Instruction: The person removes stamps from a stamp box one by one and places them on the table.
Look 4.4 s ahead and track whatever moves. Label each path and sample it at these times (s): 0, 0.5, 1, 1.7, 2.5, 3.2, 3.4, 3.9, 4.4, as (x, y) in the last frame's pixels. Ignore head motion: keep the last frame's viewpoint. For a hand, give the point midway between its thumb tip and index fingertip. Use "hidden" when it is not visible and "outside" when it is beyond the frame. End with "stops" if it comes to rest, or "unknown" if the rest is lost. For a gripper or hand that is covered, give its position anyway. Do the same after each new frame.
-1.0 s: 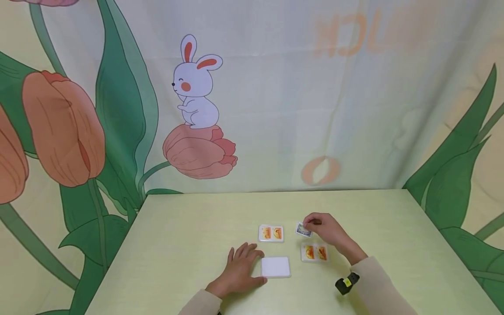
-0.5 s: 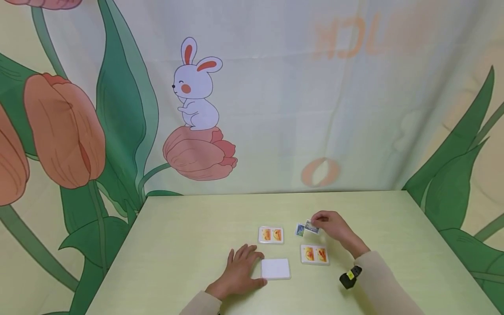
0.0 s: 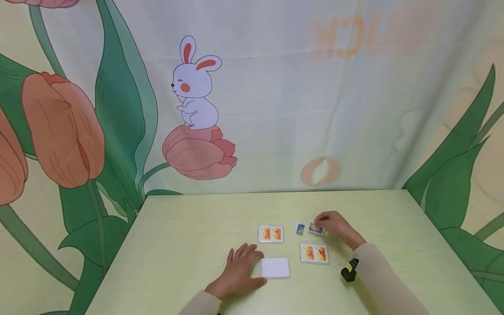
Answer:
left hand: (258, 256) (258, 256) (258, 256) (262, 247) (297, 236) (320, 236) (325, 238) (328, 242) (328, 245)
right hand: (302, 216) (301, 216) (303, 214) (310, 219) (327, 228) (340, 241) (340, 243) (340, 247) (339, 247)

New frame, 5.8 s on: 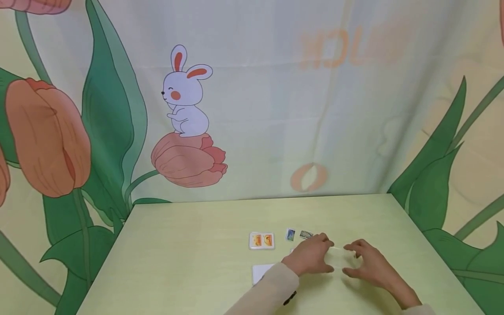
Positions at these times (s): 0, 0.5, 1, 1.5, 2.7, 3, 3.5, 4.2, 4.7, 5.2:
clear plastic box lid: (338, 258) (328, 255) (313, 254) (298, 256) (273, 265) (270, 267) (266, 270) stops
left hand: (318, 246) (308, 243) (294, 242) (280, 245) (256, 254) (254, 257) (252, 261) stops
right hand: (327, 248) (319, 244) (306, 243) (291, 246) (270, 253) (267, 255) (265, 259) stops

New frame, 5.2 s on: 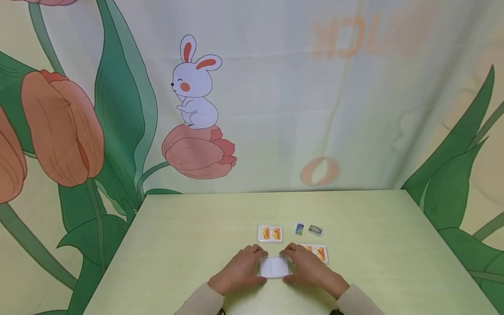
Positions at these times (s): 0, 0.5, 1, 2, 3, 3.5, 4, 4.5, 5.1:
empty white stamp box base: (274, 268) (274, 268) (274, 267) (250, 262) (228, 254) stops
clear plastic box lid: (274, 267) (277, 266) (280, 267) (253, 261) (233, 252) (225, 253) stops
left hand: (260, 255) (259, 255) (258, 255) (237, 251) (210, 249) (219, 242) (237, 239) (250, 235) (254, 225)
right hand: (273, 255) (274, 255) (273, 254) (252, 249) (227, 244) (233, 243) (253, 238) (267, 232) (275, 223)

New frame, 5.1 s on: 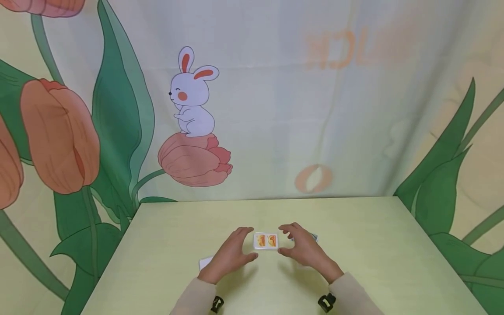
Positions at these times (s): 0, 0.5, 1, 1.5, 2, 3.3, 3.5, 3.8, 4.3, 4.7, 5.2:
white box with orange stamps: (266, 241) (266, 241) (266, 240) (266, 240) (267, 241) (271, 258) (273, 264) (273, 273) (274, 281) stops
clear plastic box lid: (266, 240) (266, 240) (266, 239) (266, 239) (267, 240) (271, 257) (273, 263) (273, 272) (273, 281) stops
left hand: (250, 232) (252, 228) (252, 231) (252, 231) (253, 232) (256, 247) (257, 253) (258, 261) (258, 269) stops
right hand: (270, 230) (268, 228) (266, 231) (266, 232) (265, 233) (272, 248) (272, 253) (274, 261) (274, 268) (274, 268) (273, 264)

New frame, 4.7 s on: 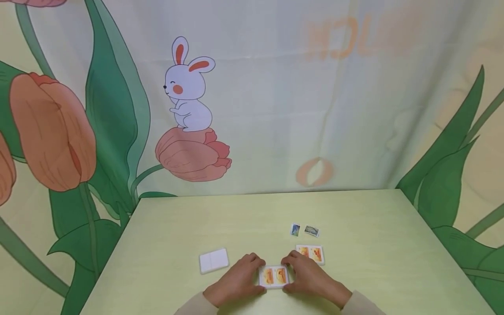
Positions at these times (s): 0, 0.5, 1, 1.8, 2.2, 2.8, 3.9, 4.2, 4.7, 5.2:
right hand: (274, 263) (273, 259) (269, 257) (266, 257) (264, 258) (262, 261) stops

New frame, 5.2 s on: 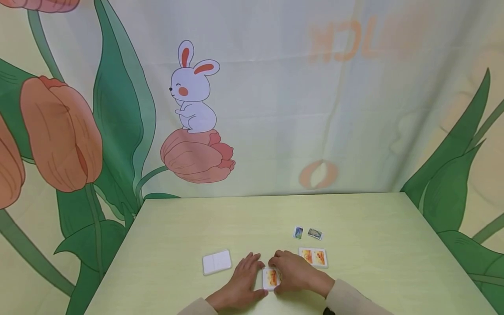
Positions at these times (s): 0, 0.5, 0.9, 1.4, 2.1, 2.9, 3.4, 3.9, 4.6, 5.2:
clear plastic box lid: (273, 277) (273, 276) (273, 275) (278, 270) (300, 261) (326, 258) (339, 263) (343, 267) stops
right hand: (265, 266) (265, 265) (265, 264) (270, 258) (288, 250) (313, 247) (322, 253) (326, 257) (310, 249) (287, 253)

